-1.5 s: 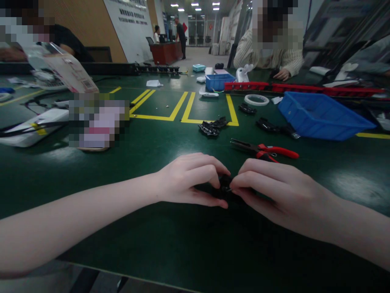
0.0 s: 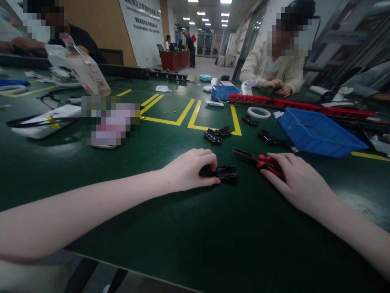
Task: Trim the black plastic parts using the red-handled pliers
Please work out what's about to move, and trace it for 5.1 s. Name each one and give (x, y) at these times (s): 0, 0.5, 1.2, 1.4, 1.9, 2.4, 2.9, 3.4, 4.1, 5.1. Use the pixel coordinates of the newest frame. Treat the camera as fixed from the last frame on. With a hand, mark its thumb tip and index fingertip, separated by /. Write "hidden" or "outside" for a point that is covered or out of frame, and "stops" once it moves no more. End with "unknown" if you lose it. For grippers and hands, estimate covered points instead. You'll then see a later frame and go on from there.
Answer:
red-handled pliers: (261, 161) (255, 173) (252, 174) (253, 174) (252, 176) (254, 176) (254, 178) (257, 174) (254, 182) (256, 182)
left hand: (218, 182)/(213, 173) (218, 182)/(219, 160) (218, 181)/(223, 167) (217, 180)/(223, 167) (216, 180)/(223, 167) (217, 181)/(225, 168) (218, 182)/(222, 171) (218, 184)/(222, 169) (217, 194)/(223, 172) (217, 181)/(224, 182)
right hand: (263, 172)/(266, 157) (261, 183)/(261, 166) (257, 184)/(257, 167) (258, 186)/(257, 169) (254, 189)/(254, 167) (255, 186)/(254, 173) (256, 188)/(257, 170) (257, 184)/(256, 172) (257, 192)/(254, 178) (260, 194)/(255, 177)

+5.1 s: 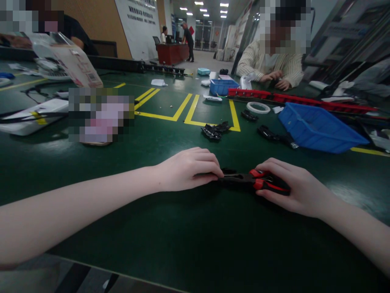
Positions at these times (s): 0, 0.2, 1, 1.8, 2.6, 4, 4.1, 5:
red-handled pliers: (255, 179) (257, 180) (265, 168) (268, 164) (268, 162) (262, 164) (262, 165) (260, 170)
black plastic part: (221, 175) (222, 176) (226, 179) (230, 182) (222, 166) (229, 160) (228, 159) (227, 164)
left hand: (214, 178)/(222, 179) (217, 183)/(223, 183) (218, 182)/(220, 184) (222, 196)/(225, 181) (205, 169)/(217, 168) (233, 175)/(238, 166) (235, 175)/(234, 167) (237, 181)/(231, 168)
right hand: (259, 191)/(254, 174) (262, 192)/(256, 174) (267, 177)/(266, 160) (270, 174)/(272, 154) (272, 170)/(273, 147) (262, 173)/(263, 151) (263, 174)/(262, 153) (262, 180)/(260, 160)

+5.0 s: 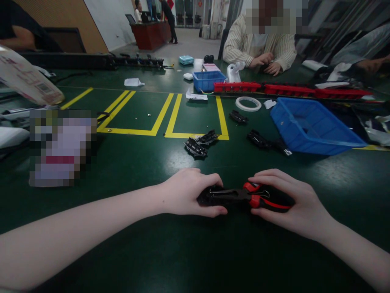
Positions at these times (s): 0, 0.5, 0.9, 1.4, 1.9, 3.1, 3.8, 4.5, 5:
red-handled pliers: (251, 195) (250, 197) (252, 192) (259, 190) (240, 217) (223, 201) (250, 210) (258, 208) (245, 189)
left hand: (225, 215)/(219, 193) (226, 216)/(220, 193) (225, 213)/(224, 188) (222, 213)/(223, 187) (261, 248)/(274, 230) (257, 217)/(247, 204) (256, 248)/(272, 217) (231, 232)/(256, 207) (209, 203)/(212, 184)
right hand: (253, 206)/(250, 183) (253, 209)/(249, 189) (254, 202)/(252, 181) (259, 197)/(264, 175) (250, 226)/(244, 193) (248, 226)/(249, 189) (258, 214)/(262, 186) (268, 207)/(260, 187) (243, 196)/(247, 176)

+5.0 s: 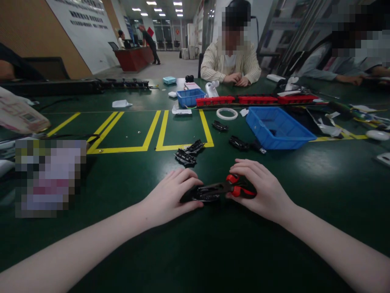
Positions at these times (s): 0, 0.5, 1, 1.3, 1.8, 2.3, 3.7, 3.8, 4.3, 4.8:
red-handled pliers: (230, 186) (236, 187) (235, 190) (235, 191) (232, 192) (234, 193) (226, 211) (226, 215) (219, 203) (233, 184)
left hand: (201, 205)/(203, 188) (205, 204)/(201, 192) (207, 205)/(201, 192) (206, 205)/(201, 192) (204, 207)/(209, 191) (203, 208)/(208, 191) (237, 226)/(244, 214) (237, 225)/(245, 215) (231, 211)/(244, 199) (200, 213)/(204, 183)
right hand: (230, 193)/(230, 175) (235, 200)/(235, 175) (234, 201)/(233, 179) (233, 201)/(234, 184) (231, 201)/(232, 182) (232, 201)/(233, 185) (227, 210)/(225, 186) (226, 215)/(222, 191) (231, 216)/(230, 181) (247, 197)/(247, 167)

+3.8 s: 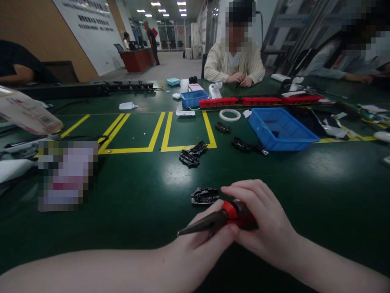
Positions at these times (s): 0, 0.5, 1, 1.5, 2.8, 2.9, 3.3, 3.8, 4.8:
red-handled pliers: (227, 213) (221, 202) (234, 184) (241, 187) (236, 195) (237, 195) stops
left hand: (237, 222)/(245, 214) (231, 209)/(245, 199) (203, 211)/(207, 183) (202, 202)/(205, 189) (207, 206)/(206, 186) (206, 204)/(207, 187) (207, 206)/(208, 188) stops
right hand: (227, 213)/(223, 191) (232, 214)/(232, 182) (248, 197)/(248, 168) (249, 195)/(246, 175) (246, 204)/(239, 184) (247, 204)/(239, 184) (250, 203)/(242, 185) stops

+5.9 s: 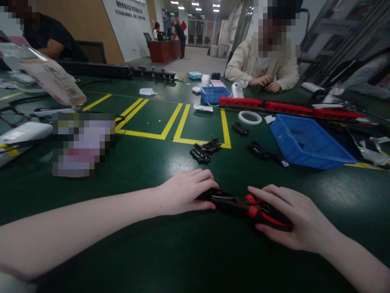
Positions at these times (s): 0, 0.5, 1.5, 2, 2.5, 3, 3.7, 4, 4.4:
right hand: (261, 220)/(250, 190) (263, 216)/(252, 193) (261, 218)/(249, 195) (260, 215)/(248, 192) stops

